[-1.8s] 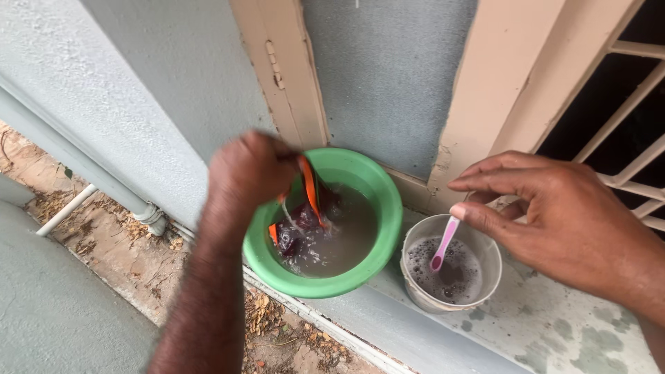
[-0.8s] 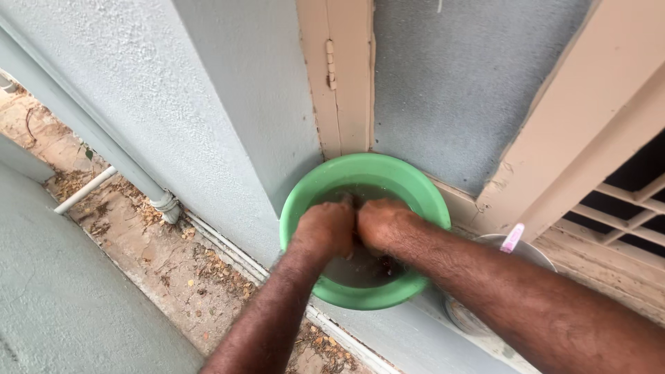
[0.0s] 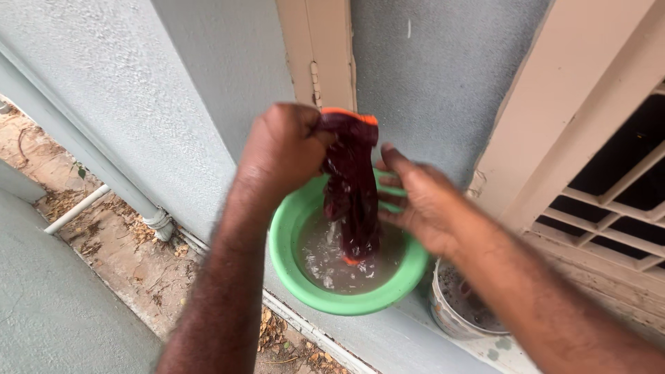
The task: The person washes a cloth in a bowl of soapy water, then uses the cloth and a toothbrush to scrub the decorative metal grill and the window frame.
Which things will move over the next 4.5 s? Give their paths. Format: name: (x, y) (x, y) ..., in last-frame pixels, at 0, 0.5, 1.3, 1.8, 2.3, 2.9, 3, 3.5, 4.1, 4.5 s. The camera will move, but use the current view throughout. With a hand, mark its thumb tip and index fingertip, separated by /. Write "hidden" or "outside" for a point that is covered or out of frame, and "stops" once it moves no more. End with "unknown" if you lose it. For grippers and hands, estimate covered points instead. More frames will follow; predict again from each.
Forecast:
maroon cloth with orange trim: (351, 182) (355, 161) (341, 193) (359, 199) (360, 213) hidden hidden hidden hidden hidden
left hand: (329, 136)/(328, 139) (328, 120)/(341, 117) (358, 175)/(343, 189) (329, 154)/(337, 166) (337, 166)/(345, 190) (344, 155)/(345, 169) (337, 156)/(342, 169) (321, 157)/(333, 168) (334, 152)/(324, 139) (330, 147)/(337, 168)
right hand: (386, 148)/(372, 170) (392, 176)/(353, 178) (370, 182)/(335, 192) (382, 192)/(345, 188) (362, 182)/(335, 185) (353, 151)/(319, 164) (353, 152)/(323, 166) (335, 154)/(315, 172) (352, 160)/(319, 169) (347, 145)/(314, 164)

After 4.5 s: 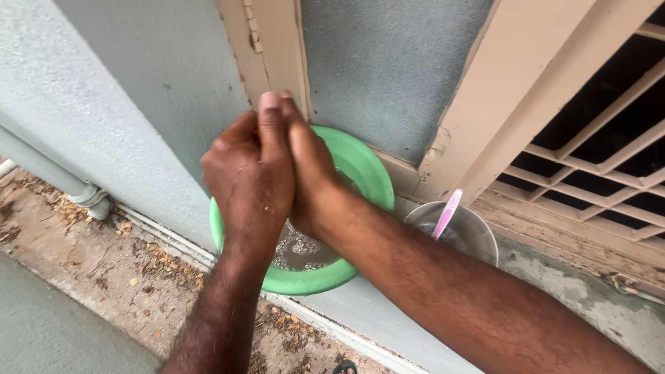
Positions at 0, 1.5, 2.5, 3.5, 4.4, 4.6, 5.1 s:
maroon cloth with orange trim: hidden (426, 42) (655, 248) (574, 223) (500, 212) (502, 210) (506, 203)
left hand: (268, 100)/(281, 128) outside (604, 245)/(610, 210) (573, 242)/(555, 226) (506, 226)/(493, 210) (535, 229)/(482, 216) (534, 217)/(492, 214)
right hand: (291, 98)/(252, 124) (494, 26)/(441, 12) outside (606, 258)/(606, 238) (503, 239)/(502, 213) (507, 231)/(500, 211) (517, 260)/(505, 230)

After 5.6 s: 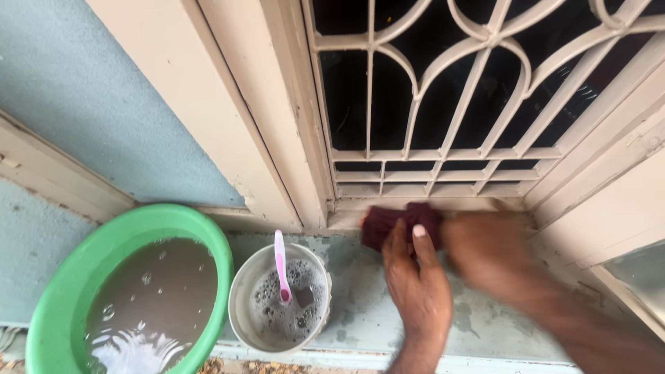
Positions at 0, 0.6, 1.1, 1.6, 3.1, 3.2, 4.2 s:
maroon cloth with orange trim: (400, 226) (410, 206) (506, 207) (503, 194) (476, 244) (483, 253) (494, 206)
left hand: (418, 231)/(397, 223) (401, 247)/(390, 225) (439, 251)/(432, 233) (438, 247)/(434, 232) (459, 241)/(447, 235) (453, 236)/(446, 231) (458, 227)/(453, 221)
right hand: (437, 244)/(438, 243) (415, 246)/(416, 218) (513, 238)/(503, 213) (485, 218)/(508, 199) (480, 244)/(483, 234) (493, 246)/(499, 243) (468, 255)/(515, 196)

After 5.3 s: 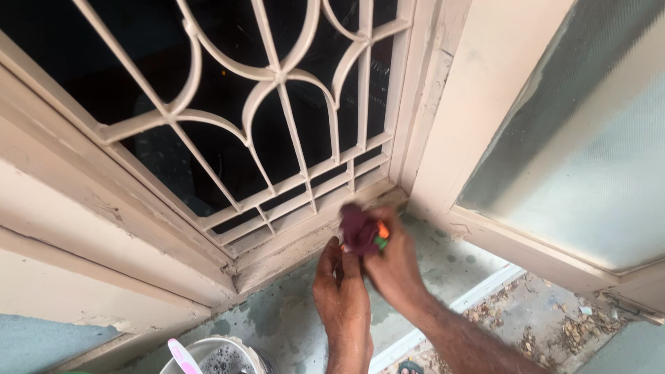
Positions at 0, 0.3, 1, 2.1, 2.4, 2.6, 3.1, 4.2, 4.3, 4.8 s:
maroon cloth with orange trim: (361, 229) (358, 210) (357, 190) hidden hidden hidden outside outside stops
pink and white toothbrush: (184, 357) (184, 357) (184, 357) (184, 357) (184, 357) (184, 357) (184, 357) (233, 352) (237, 365) (261, 357)
left hand: (348, 248)/(334, 241) (354, 250)/(339, 243) (367, 256)/(341, 236) (200, 307)/(171, 259) unknown
right hand: (354, 228)/(365, 204) (363, 212)/(382, 189) (376, 168)/(384, 162) (216, 147)/(216, 224) (278, 159)/(264, 160) (315, 173)/(311, 181) (234, 363)/(219, 341) outside outside outside

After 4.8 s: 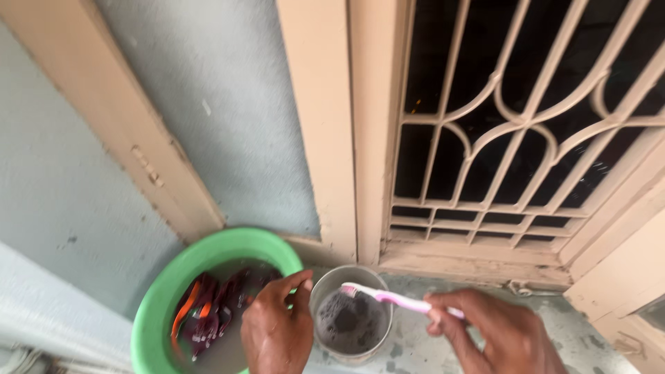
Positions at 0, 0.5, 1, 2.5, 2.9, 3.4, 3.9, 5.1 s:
pink and white toothbrush: (400, 300) (396, 319) (383, 311) (393, 157) outside outside (393, 89) outside
left hand: (307, 277)/(305, 267) (306, 276)/(300, 266) (301, 269)/(297, 259) (323, 183)/(316, 164) (354, 54)/(346, 4) (368, 25)/outside (349, 40)/outside (377, 46)/outside
right hand: (435, 309)/(424, 303) (435, 337)/(439, 333) (433, 306)/(436, 302) (413, 199)/(415, 168) (416, 59)/(422, 1) (426, 34)/outside (434, 85)/(432, 37) outside

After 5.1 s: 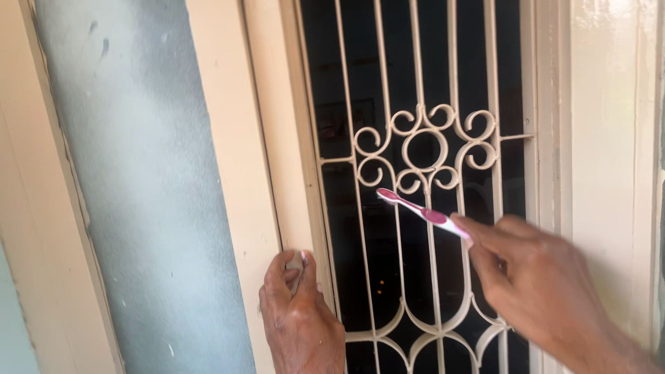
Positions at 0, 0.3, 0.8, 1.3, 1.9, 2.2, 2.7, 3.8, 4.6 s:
pink and white toothbrush: (426, 214) (411, 208) (398, 276) (411, 313) (412, 226) (441, 229) (417, 203) (481, 196) (464, 183)
right hand: (483, 249)/(463, 226) (486, 235)/(454, 213) (478, 284)/(471, 294) (482, 336)/(448, 303) (437, 248)/(432, 246) (479, 265)/(470, 256) (435, 226)/(427, 216) (526, 239)/(517, 217) (534, 200)/(512, 192)

